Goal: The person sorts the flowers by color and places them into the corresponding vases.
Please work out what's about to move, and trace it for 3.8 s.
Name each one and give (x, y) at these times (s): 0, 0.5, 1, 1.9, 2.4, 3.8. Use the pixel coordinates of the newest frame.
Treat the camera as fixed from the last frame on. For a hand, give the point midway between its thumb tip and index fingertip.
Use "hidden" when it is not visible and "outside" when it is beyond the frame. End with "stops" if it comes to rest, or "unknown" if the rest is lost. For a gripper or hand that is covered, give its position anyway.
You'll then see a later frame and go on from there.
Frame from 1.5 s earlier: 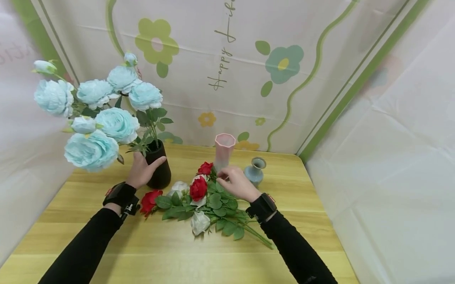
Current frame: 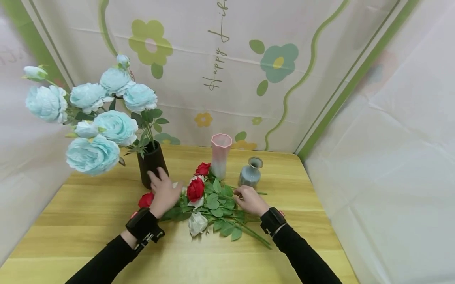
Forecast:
red rose: (203, 195) (203, 195) (208, 195) (209, 200) (214, 205) (263, 161)
left hand: (168, 174) (202, 158) (219, 145) stops
right hand: (234, 198) (233, 200) (234, 202) (243, 205) (244, 205) (254, 182)

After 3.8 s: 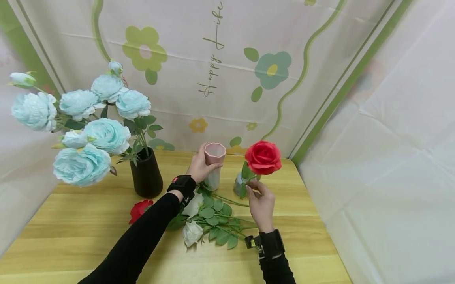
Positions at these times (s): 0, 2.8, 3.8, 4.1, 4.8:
red rose: (257, 167) (285, 137) (223, 121) (216, 121) (210, 141)
right hand: (248, 188) (256, 144) (216, 142) (211, 145) (227, 157)

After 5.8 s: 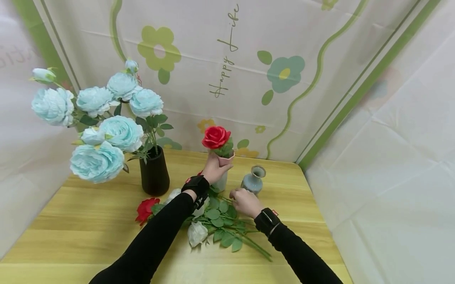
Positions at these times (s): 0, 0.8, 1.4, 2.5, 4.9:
red rose: (215, 193) (215, 194) (217, 195) (230, 205) hidden
right hand: (231, 201) (234, 206) (240, 209) (262, 212) unknown

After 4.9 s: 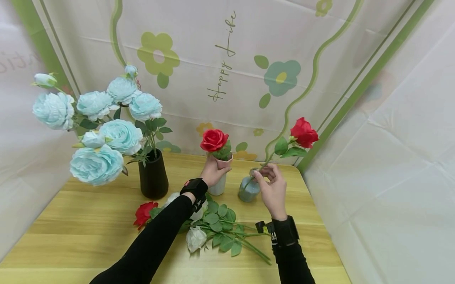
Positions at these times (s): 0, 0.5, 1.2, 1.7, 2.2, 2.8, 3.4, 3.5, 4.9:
red rose: hidden (303, 148) (271, 127) (230, 121) (226, 145) stops
large long-stemmed red rose: (148, 214) (148, 214) (148, 214) (148, 214) (148, 214) (148, 214) (150, 213) (149, 214) (205, 222)

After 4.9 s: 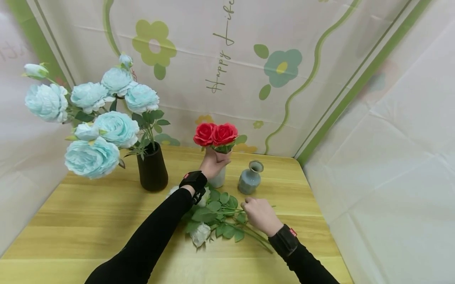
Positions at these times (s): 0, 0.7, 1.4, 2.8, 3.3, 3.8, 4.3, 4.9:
large long-stemmed red rose: (204, 215) (218, 212) (250, 165) hidden (311, 117) (299, 112) (286, 101) (241, 110)
right hand: (249, 211) (269, 203) (268, 192) unknown

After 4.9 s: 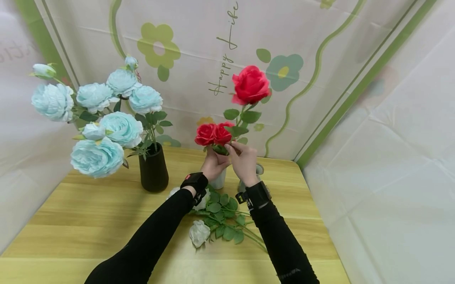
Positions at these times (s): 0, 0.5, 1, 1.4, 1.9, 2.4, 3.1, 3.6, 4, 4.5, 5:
large long-stemmed red rose: (244, 113) (231, 118) (232, 137) (227, 134) (230, 140) stops
white rose with leafy stem: (206, 231) (206, 231) (206, 231) (206, 231) (206, 231) (206, 231) (208, 233) (207, 232) (208, 232) (211, 235) (216, 241)
left hand: (224, 149) (226, 149) (228, 150) (226, 151) (228, 154) (219, 163) (231, 180) (239, 179) (249, 174) (255, 177) (254, 179)
right hand: (227, 145) (222, 150) (224, 150) (224, 155) (231, 196) (235, 230) (235, 233) (235, 233) (239, 232) (244, 231) (251, 225)

